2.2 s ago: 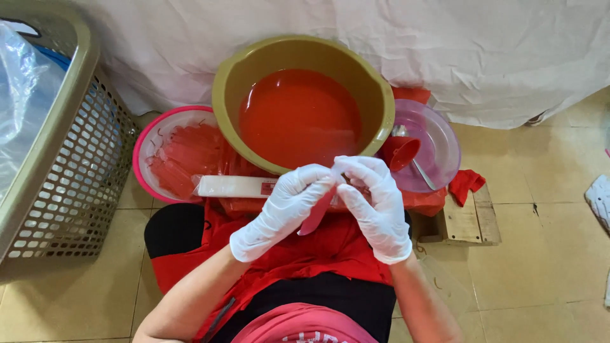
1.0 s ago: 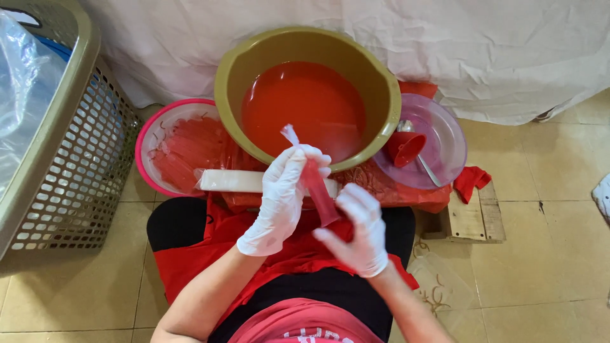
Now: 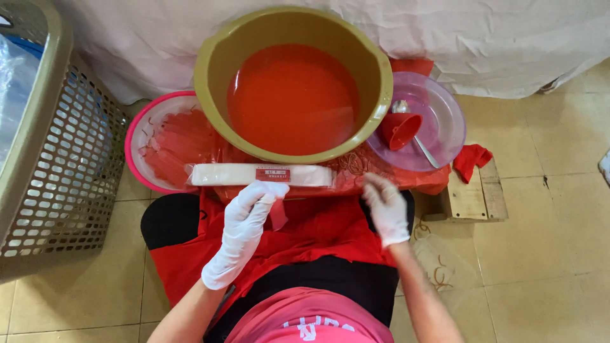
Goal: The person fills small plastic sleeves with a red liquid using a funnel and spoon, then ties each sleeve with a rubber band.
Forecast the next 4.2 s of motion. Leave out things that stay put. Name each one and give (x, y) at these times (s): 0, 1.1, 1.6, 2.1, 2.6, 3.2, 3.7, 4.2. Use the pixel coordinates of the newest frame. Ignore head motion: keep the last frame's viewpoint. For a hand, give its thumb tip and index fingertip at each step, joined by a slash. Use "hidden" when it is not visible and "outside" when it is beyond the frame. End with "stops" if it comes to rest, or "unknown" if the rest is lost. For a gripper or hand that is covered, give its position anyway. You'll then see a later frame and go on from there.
plastic sleeve filled with red liquid: (277, 210) (286, 229) (287, 231) (286, 231) (290, 236) (292, 236) (302, 226) (292, 226)
thin rubber band: hidden hidden hidden hidden (368, 159) (365, 163) (310, 206) (308, 217)
left hand: (277, 193)/(285, 195) (285, 213)/(290, 218) (286, 215)/(290, 220) (285, 215)/(289, 222) (290, 218)/(295, 225) (292, 218)/(297, 224) (308, 219)/(315, 219) (296, 208)/(302, 210)
right hand: (365, 189)/(364, 175) (370, 156)/(368, 147) (367, 167)/(363, 159) (357, 159)/(356, 155) (371, 159)/(371, 153) (372, 162)/(371, 159) (320, 207)/(317, 204) (319, 231)/(315, 229)

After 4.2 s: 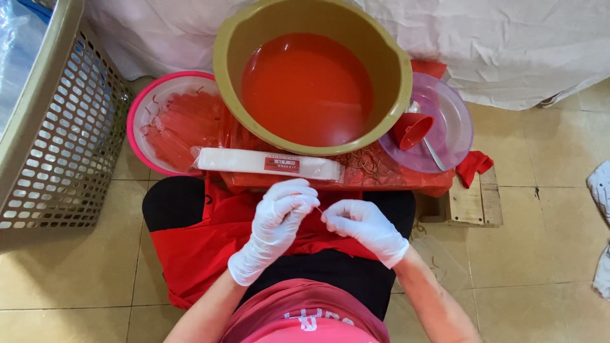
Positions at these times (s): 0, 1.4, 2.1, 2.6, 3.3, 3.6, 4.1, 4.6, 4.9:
plastic sleeve filled with red liquid: (306, 217) (345, 224) (365, 196) (395, 168) (392, 161) (393, 161) (392, 164) (401, 171) (401, 167)
thin rubber band: (319, 210) (350, 215) hidden hidden (405, 150) (406, 151) (407, 155) hidden hidden
left hand: (311, 200)/(317, 202) (354, 201)/(358, 210) (380, 175)/(382, 175) (398, 153)/(400, 152) (390, 142)/(391, 147) (394, 144)/(392, 148) (399, 153)/(395, 154) (416, 160)/(417, 160) (406, 157)/(410, 149)
right hand: (327, 224)/(323, 222) (332, 249)/(331, 249) (393, 182)/(390, 176) (408, 160)/(416, 144) (412, 152)/(412, 146) (416, 151)/(415, 146) (418, 152)/(417, 147) (408, 145)/(409, 140) (416, 154)/(424, 139)

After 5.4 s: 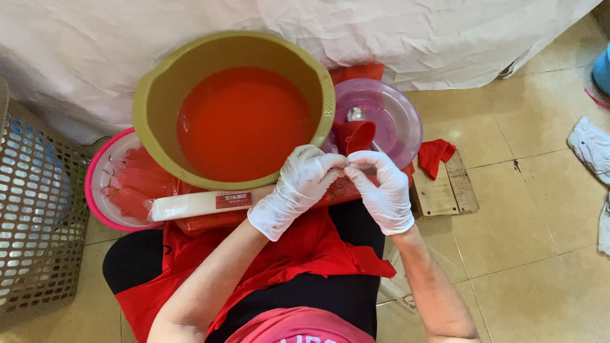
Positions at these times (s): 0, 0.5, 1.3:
plastic sleeve filled with red liquid: (337, 185) (324, 184) (310, 188)
left hand: (340, 171)/(343, 166) (332, 163)/(337, 160) (316, 171)/(316, 164)
right hand: (345, 166)/(350, 155) (346, 159)/(337, 146) (336, 175)/(332, 174)

